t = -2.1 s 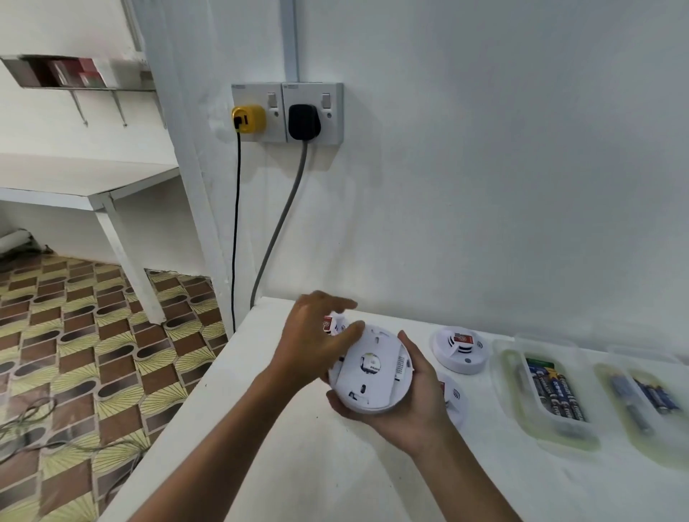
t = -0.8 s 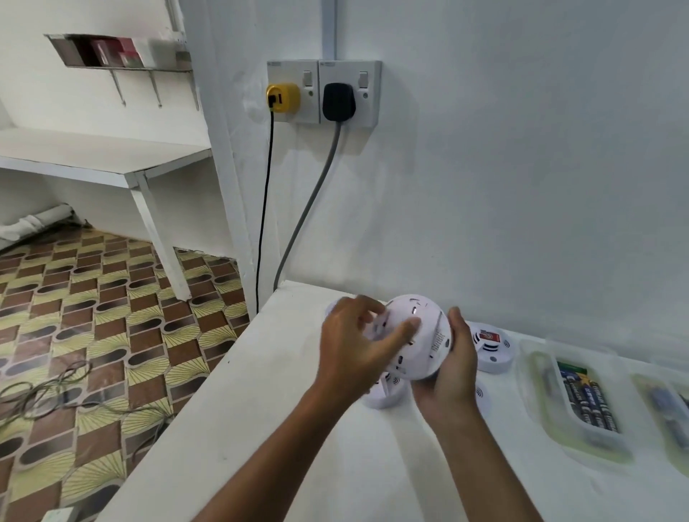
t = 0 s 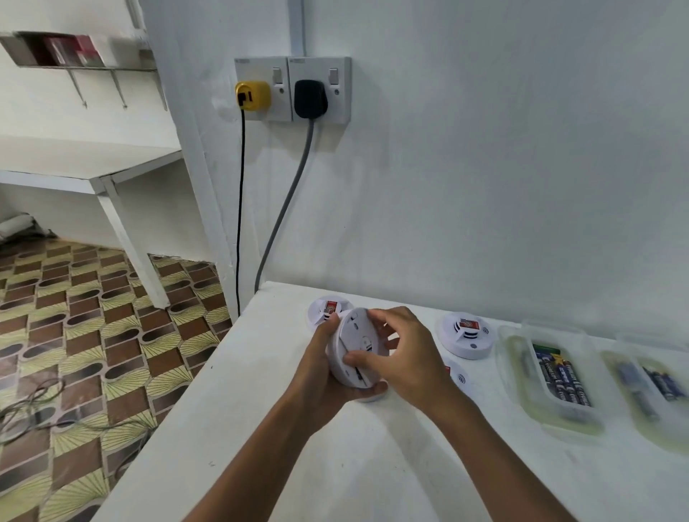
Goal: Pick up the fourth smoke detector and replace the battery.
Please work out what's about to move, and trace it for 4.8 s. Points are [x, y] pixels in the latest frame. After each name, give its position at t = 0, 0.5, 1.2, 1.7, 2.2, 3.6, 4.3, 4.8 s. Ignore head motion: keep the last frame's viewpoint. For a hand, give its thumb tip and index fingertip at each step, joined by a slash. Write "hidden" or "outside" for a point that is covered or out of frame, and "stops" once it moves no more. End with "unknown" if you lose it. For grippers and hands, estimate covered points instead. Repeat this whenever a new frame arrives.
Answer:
white round smoke detector: [356, 349] [360, 357] [339, 346] [353, 332] [490, 324] [653, 359] [649, 351] [651, 352]
white plastic mounting plate: [361, 347] [365, 355] [398, 316] [399, 333] [391, 330] stops
blue AA battery: hidden hidden [351, 362] [365, 347] [509, 340] [670, 408] stops
blue AA battery: hidden hidden [346, 352] [360, 338] [497, 331] [657, 364] [663, 357] [679, 365]
left hand: [342, 316]/[369, 321] [345, 323]/[373, 334] [325, 318]/[355, 325] [338, 308]/[367, 313] [468, 303]/[494, 301] [641, 330]/[645, 334] [641, 322]/[655, 333] [642, 321]/[667, 340]
right hand: [342, 355]/[363, 312] [345, 364]/[369, 330] [403, 299]/[396, 289] [399, 319]/[396, 307] [510, 336]/[515, 330] [659, 382]/[667, 388] [687, 369]/[655, 341] outside/[661, 344]

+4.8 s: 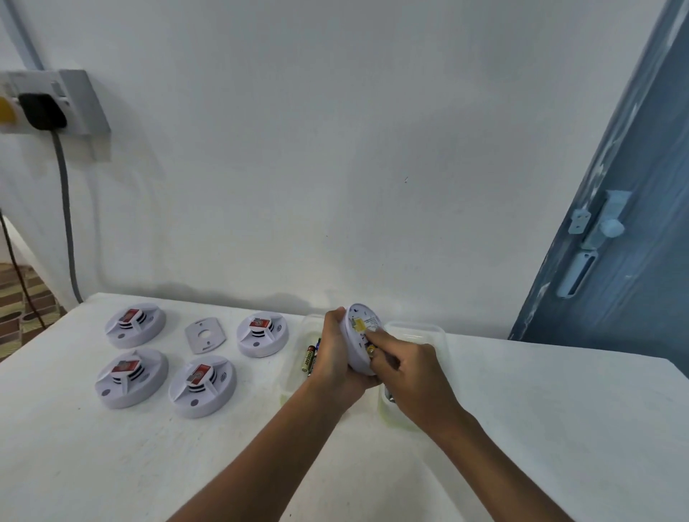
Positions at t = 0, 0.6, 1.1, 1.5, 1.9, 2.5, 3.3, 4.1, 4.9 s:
white round smoke detector: [362, 339] [351, 335] [334, 333] [296, 329] [246, 332] [245, 339] [254, 328] [248, 326] [239, 329]
blue AA battery: [371, 350] [416, 342] [411, 394] stops
black Eveready AA battery: hidden hidden hidden hidden [308, 365] [309, 360] [261, 338] [252, 339] [245, 341]
black Eveready AA battery: hidden hidden hidden hidden [320, 365] [320, 365] [320, 365] [320, 365] [275, 313]
left hand: [352, 310]/[382, 327] [335, 309]/[365, 316] [315, 307]/[347, 312] [277, 305]/[310, 306] [225, 309]/[261, 308] [226, 315]/[259, 316] [234, 306]/[271, 305] [228, 303]/[256, 304] [221, 304]/[251, 307]
right hand: [376, 348]/[361, 331] [409, 341]/[409, 345] [410, 370]/[411, 365] [379, 340]/[378, 333] [336, 334]/[328, 327] [315, 371]/[311, 340] [271, 334]/[274, 313] [329, 334]/[319, 332] [283, 316]/[283, 309]

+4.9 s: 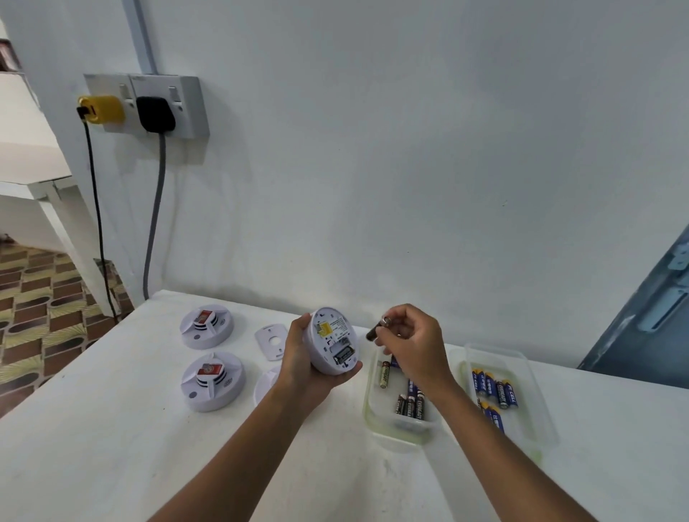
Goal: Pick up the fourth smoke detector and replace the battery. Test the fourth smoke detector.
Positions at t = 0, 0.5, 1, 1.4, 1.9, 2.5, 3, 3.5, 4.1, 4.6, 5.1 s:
white round smoke detector: [331, 341] [334, 340] [342, 330] [345, 317] [335, 314] [339, 316] [339, 317] [336, 315] [229, 306] [174, 315] [173, 318]
white plastic mounting plate: [274, 341] [274, 341] [274, 341] [274, 341] [274, 341] [274, 341] [274, 341] [274, 341] [274, 341] [264, 336] [184, 311]
black Eveready AA battery: [343, 355] [349, 350] [357, 344] [347, 343] [338, 341] [339, 344] [339, 347] [333, 343] [237, 321] [179, 325] [168, 333]
black Eveready AA battery: [377, 329] [343, 344] [351, 335] [344, 328] [337, 325] [337, 329] [336, 331] [338, 326] [234, 311] [178, 319] [169, 325]
left hand: [315, 315]/[340, 319] [315, 314]/[348, 322] [317, 303]/[357, 307] [317, 279]/[365, 292] [304, 275]/[356, 290] [314, 276]/[366, 294] [311, 277]/[362, 294] [306, 273]/[358, 290] [200, 281]/[242, 285] [151, 292]/[192, 292] [162, 296]/[197, 297]
right hand: [379, 332]/[383, 325] [335, 352]/[341, 343] [331, 343]/[352, 314] [353, 321]/[360, 282] [353, 331]/[350, 281] [349, 325]/[357, 286] [347, 321]/[360, 286] [341, 341]/[353, 286] [302, 291]/[305, 281] [260, 337]/[273, 325] [169, 318]/[187, 302]

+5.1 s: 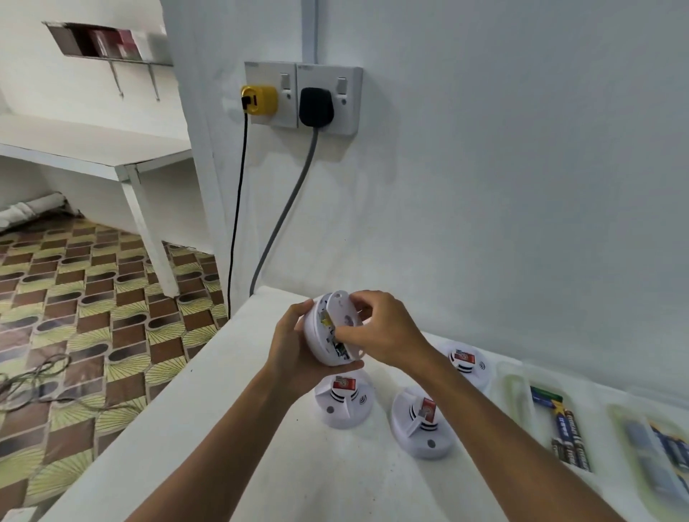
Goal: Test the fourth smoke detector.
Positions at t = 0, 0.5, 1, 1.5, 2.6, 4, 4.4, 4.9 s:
white round smoke detector: [331, 329] [333, 330] [337, 337] [337, 347] [362, 365] [370, 370] [369, 371] [340, 379]
white plastic mounting plate: [344, 324] [339, 328] [342, 337] [344, 348] [362, 370] [362, 372] [364, 375] [348, 382]
left hand: [320, 305]/[354, 309] [320, 303]/[354, 307] [322, 309]/[349, 315] [332, 332]/[355, 322] [363, 338]/[342, 307] [378, 387]/[356, 341] [379, 385]/[354, 345] [321, 341]/[366, 351]
right hand: [332, 331]/[340, 312] [325, 337]/[335, 302] [325, 334]/[336, 319] [353, 333]/[370, 302] [383, 334]/[341, 335] [381, 333]/[355, 330] [385, 334]/[350, 338] [368, 309]/[374, 342]

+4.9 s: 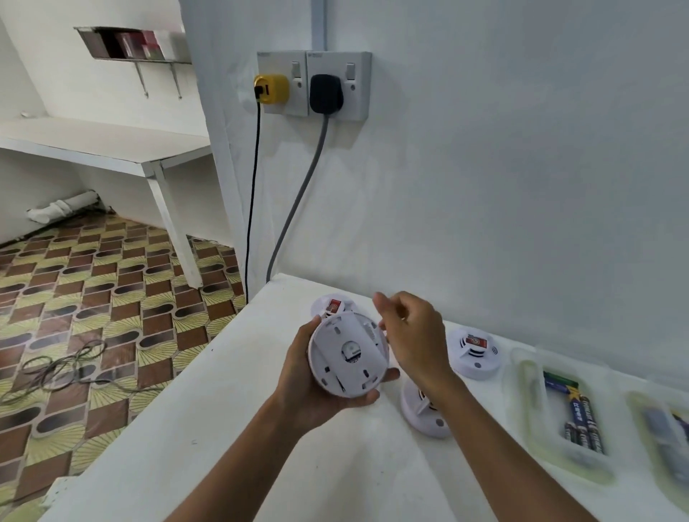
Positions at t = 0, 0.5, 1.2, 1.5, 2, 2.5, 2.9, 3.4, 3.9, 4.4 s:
white round smoke detector: [348, 354] [342, 353] [344, 360] [345, 366] [344, 362] [334, 336] [347, 340] [366, 333] [362, 342] [355, 349]
white plastic mounting plate: [351, 352] [348, 350] [349, 357] [350, 363] [349, 359] [336, 334] [347, 339] [358, 331] [354, 340] [352, 347]
left hand: [330, 318]/[372, 328] [321, 314]/[362, 328] [328, 324]/[358, 335] [332, 331]/[363, 347] [330, 326]/[361, 337] [314, 295]/[355, 308] [326, 290]/[321, 307] [371, 341]/[356, 304] [366, 359]/[352, 312] [366, 366]/[347, 324]
right hand: [376, 290]/[382, 322] [331, 365]/[353, 330] [334, 366]/[354, 333] [337, 374]/[356, 341] [333, 368]/[355, 336] [345, 337]/[333, 329] [363, 309]/[339, 309] [381, 306]/[353, 302] [373, 312]/[357, 305] [365, 319]/[348, 319]

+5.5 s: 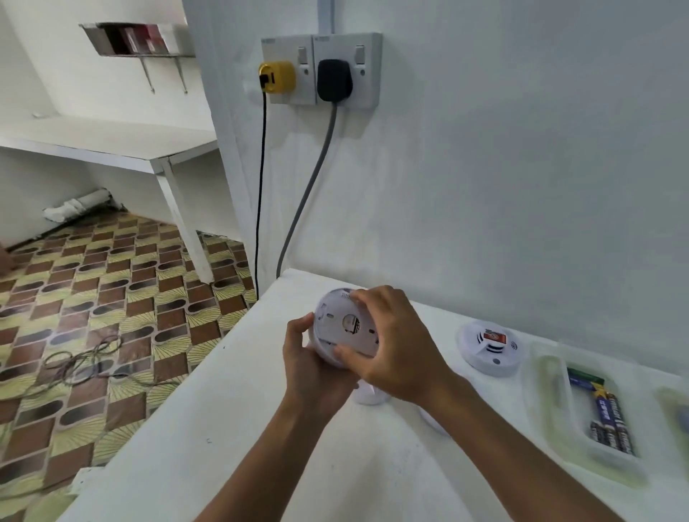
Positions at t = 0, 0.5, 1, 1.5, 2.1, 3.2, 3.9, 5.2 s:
white round smoke detector: [344, 328] [336, 318] [329, 320] [328, 326] [351, 346] [363, 444] [365, 457] [366, 460]
white plastic mounting plate: [349, 324] [341, 319] [333, 319] [330, 325] [358, 346] hidden hidden hidden
left hand: [318, 311]/[359, 305] [305, 305]/[345, 296] [299, 304]/[335, 291] [293, 313]/[327, 292] [347, 319]/[361, 313] [338, 446]/[341, 418] [337, 463]/[336, 428] [339, 465]/[338, 430]
right hand: [335, 345]/[348, 297] [326, 339]/[345, 299] [316, 332]/[337, 293] [328, 343]/[356, 293] [391, 313]/[383, 310] [371, 472]/[378, 405] [365, 502]/[382, 425] [366, 503]/[385, 424]

